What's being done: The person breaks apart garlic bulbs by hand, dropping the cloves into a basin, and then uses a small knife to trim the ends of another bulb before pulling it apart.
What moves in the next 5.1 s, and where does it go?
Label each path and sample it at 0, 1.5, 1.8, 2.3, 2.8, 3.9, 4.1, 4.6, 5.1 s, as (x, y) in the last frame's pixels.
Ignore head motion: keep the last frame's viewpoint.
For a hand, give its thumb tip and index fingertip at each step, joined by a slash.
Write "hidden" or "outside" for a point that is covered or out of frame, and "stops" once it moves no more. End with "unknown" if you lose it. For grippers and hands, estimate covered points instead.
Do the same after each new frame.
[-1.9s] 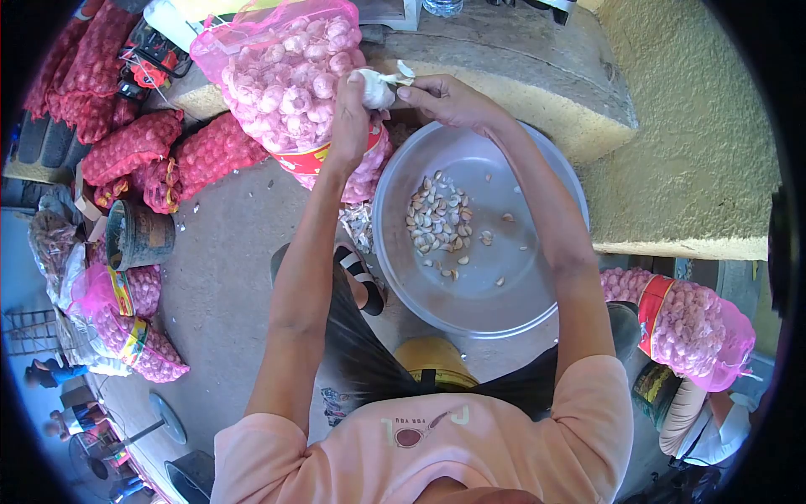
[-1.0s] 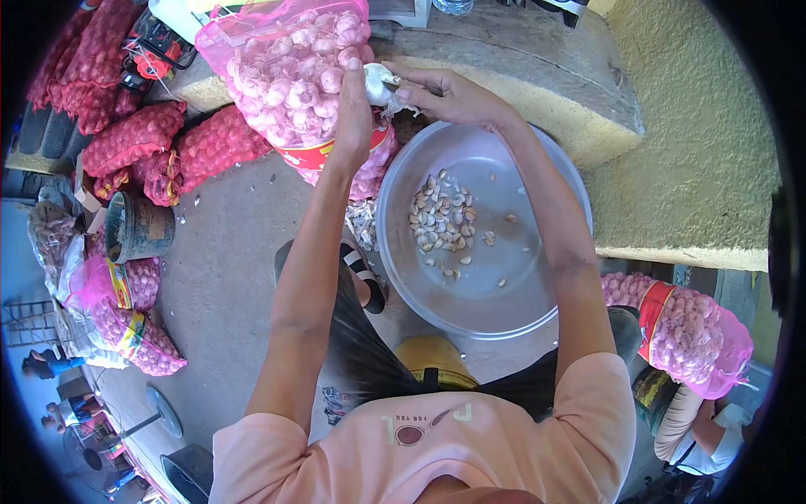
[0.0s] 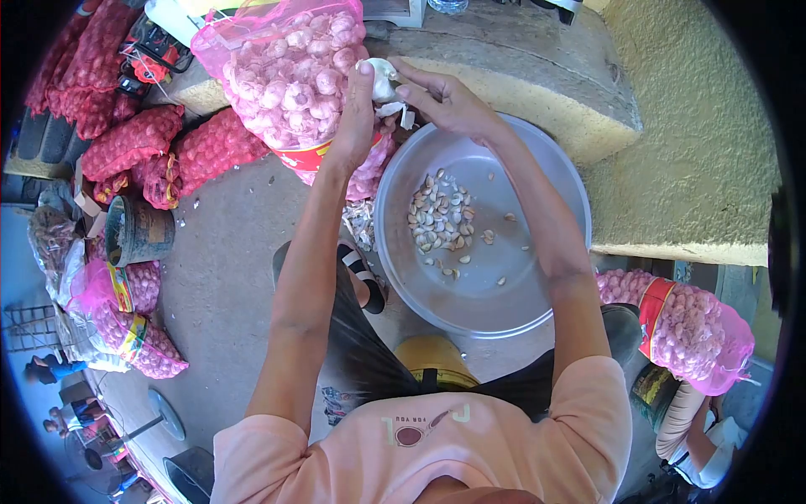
white garlic bulb: (380, 81) (371, 78) (381, 86) (380, 89) (386, 92) (389, 91) (390, 94) (392, 85) (399, 88)
left hand: (364, 67)/(396, 82) (352, 63)/(371, 62) (353, 64)/(392, 82) (355, 67)/(388, 86) (368, 68)/(397, 84) (369, 65)/(402, 87) (372, 63)/(404, 90) (391, 73)/(401, 74) (401, 81)/(412, 82)
right hand: (400, 92)/(391, 67) (386, 93)/(384, 68) (399, 94)/(391, 61) (400, 97)/(389, 72) (408, 98)/(395, 74) (402, 93)/(397, 70) (412, 96)/(398, 72) (417, 87)/(405, 76) (422, 92)/(408, 75)

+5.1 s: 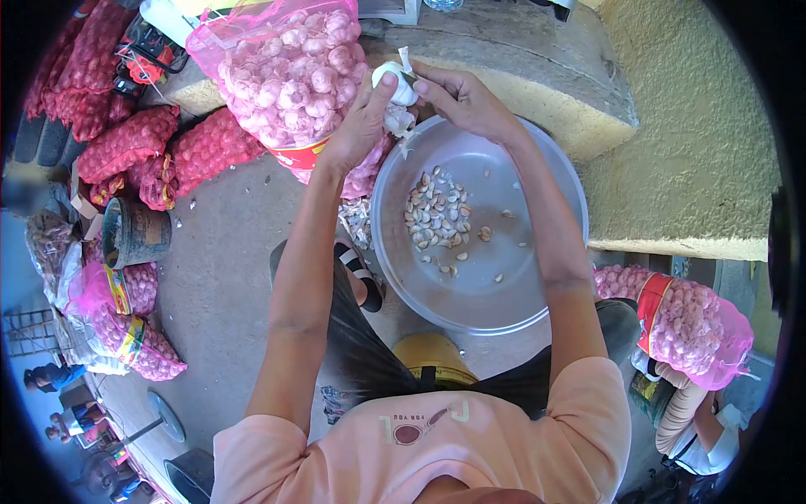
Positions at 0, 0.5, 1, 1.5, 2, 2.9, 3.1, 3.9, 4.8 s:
white garlic bulb: (394, 84) (396, 90) (398, 91) (394, 83) (378, 79) (354, 73) (348, 75) (376, 77) (423, 93)
green utility knife: (413, 81) (420, 87) (420, 88) (418, 80) (421, 61) (410, 89) (429, 61) (501, 49) (501, 49)
left hand: (396, 77)/(407, 78) (393, 78)/(403, 79) (401, 86)/(401, 85) (409, 92)/(391, 75) (402, 83)/(379, 73) (365, 81)/(354, 56) (356, 80)/(348, 63) (382, 76)/(381, 72) (379, 85)/(393, 90)
right hand: (417, 88)/(404, 72) (427, 94)/(405, 83) (426, 91)/(406, 77) (424, 86)/(407, 69) (392, 69)/(396, 66) (401, 95)/(406, 90) (426, 69)/(440, 60) (404, 66)/(384, 72) (433, 86)/(425, 87)

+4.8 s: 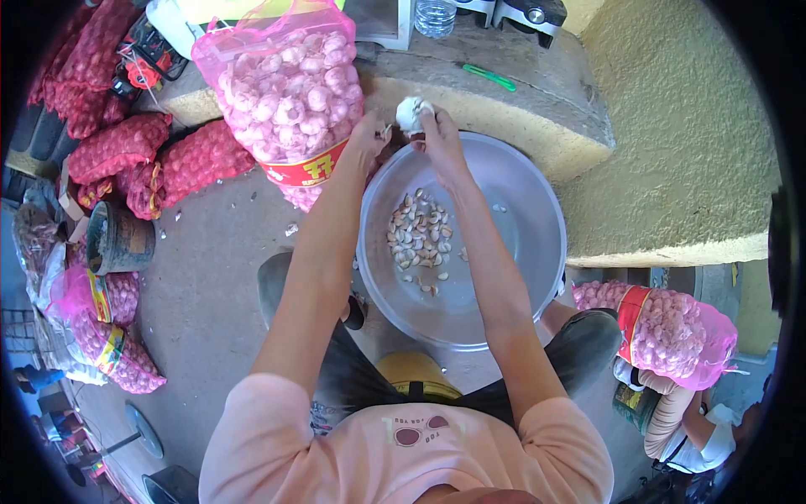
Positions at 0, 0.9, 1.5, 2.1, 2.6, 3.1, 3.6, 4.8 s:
white garlic bulb: (413, 116) (373, 123) (376, 119) (365, 109) (351, 112) (353, 116) (351, 118) (359, 112)
left hand: (369, 107)/(381, 113) (372, 116)/(373, 110) (374, 111)/(377, 102) (353, 89)/(358, 94) (336, 80)/(347, 87) (342, 84)/(345, 89) (345, 87)/(342, 102) (348, 85)/(352, 97)
right hand: (423, 110)/(415, 110) (380, 120)/(376, 111) (389, 101)/(377, 109) (364, 106)/(363, 103) (361, 106)/(358, 98) (361, 101)/(364, 101) (362, 113)/(367, 116) (371, 109)/(372, 111)

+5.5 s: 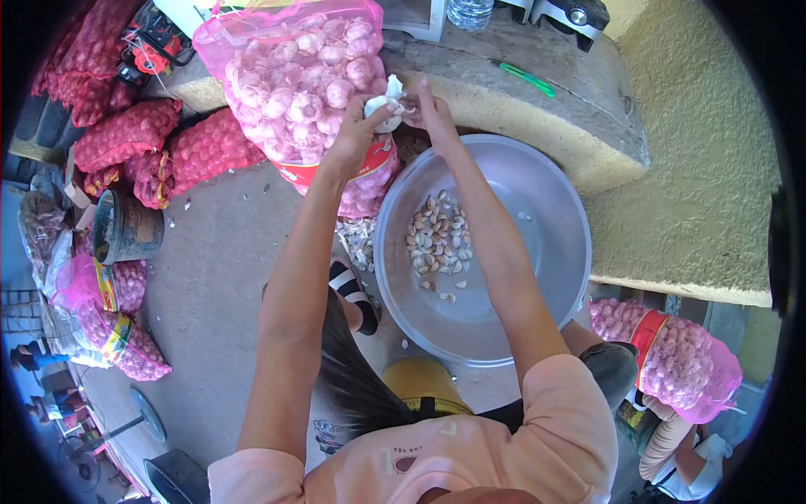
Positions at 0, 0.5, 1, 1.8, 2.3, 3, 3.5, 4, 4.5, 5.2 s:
left hand: (392, 102)/(389, 99) (400, 101)/(399, 91) (386, 96)/(382, 88) (403, 110)/(387, 89) (394, 111)/(386, 93) (393, 101)/(395, 95) (408, 116)/(388, 104) (409, 119)/(379, 103) (401, 124)/(373, 105) (406, 115)/(381, 97)
right hand: (412, 88)/(403, 102) (405, 104)/(400, 107) (406, 121)/(412, 122) (408, 107)/(402, 107) (410, 102)/(407, 106) (409, 99)/(400, 100) (402, 112)/(397, 109) (412, 102)/(407, 101) (402, 111)/(398, 107) (403, 91)/(395, 95)

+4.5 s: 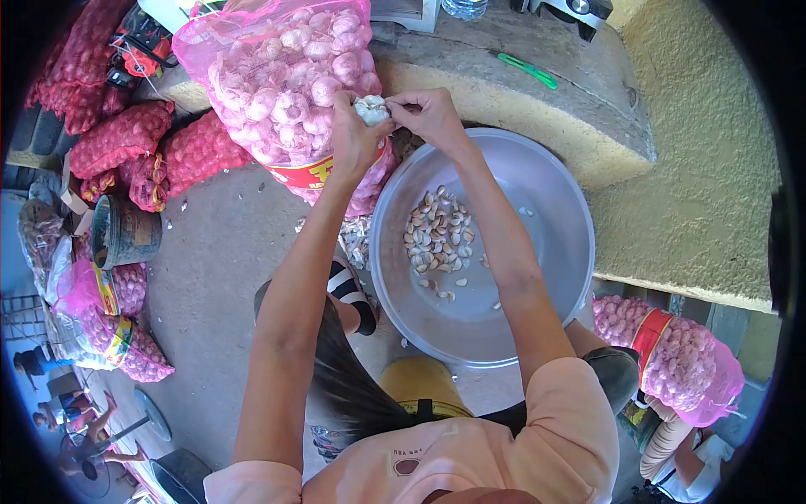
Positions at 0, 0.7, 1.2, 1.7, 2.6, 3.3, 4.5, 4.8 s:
white garlic bulb: (371, 110) (375, 103) (377, 104) (373, 104) (382, 95) stops
left hand: (391, 122)/(361, 102) (396, 112)/(369, 93) (392, 111)/(373, 88) (389, 95)/(375, 94) (364, 85)/(379, 85) (377, 89)/(370, 83) (376, 89)/(376, 84) (385, 93)/(377, 84)
right hand: (392, 108)/(388, 103) (393, 86)/(385, 91) (389, 81)/(377, 90) (394, 81)/(384, 88) (414, 91)/(403, 95) (395, 89)/(394, 85) (392, 89)/(388, 87) (395, 90)/(387, 89)

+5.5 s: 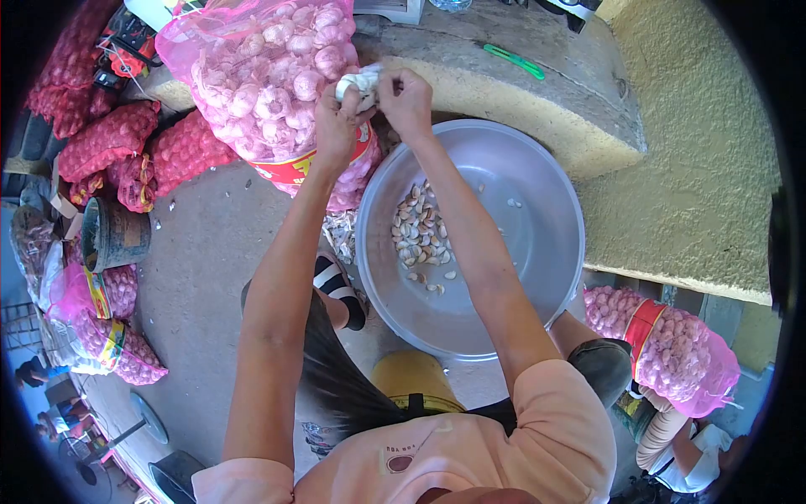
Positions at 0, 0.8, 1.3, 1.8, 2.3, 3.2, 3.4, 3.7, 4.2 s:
left hand: (355, 83)/(359, 78) (368, 78)/(365, 86) (365, 76)/(372, 79) (355, 72)/(360, 82) (355, 77)/(352, 78) (334, 70)/(354, 71) (334, 71)/(354, 72) (341, 70)/(359, 74) (346, 68)/(351, 78)
right hand: (381, 76)/(380, 81) (382, 61)/(360, 78) (381, 63)/(365, 81) (363, 75)/(364, 89) (372, 68)/(361, 92) (389, 109)/(401, 123) (385, 113)/(393, 118) (385, 87)/(383, 77) (372, 90)/(372, 84)

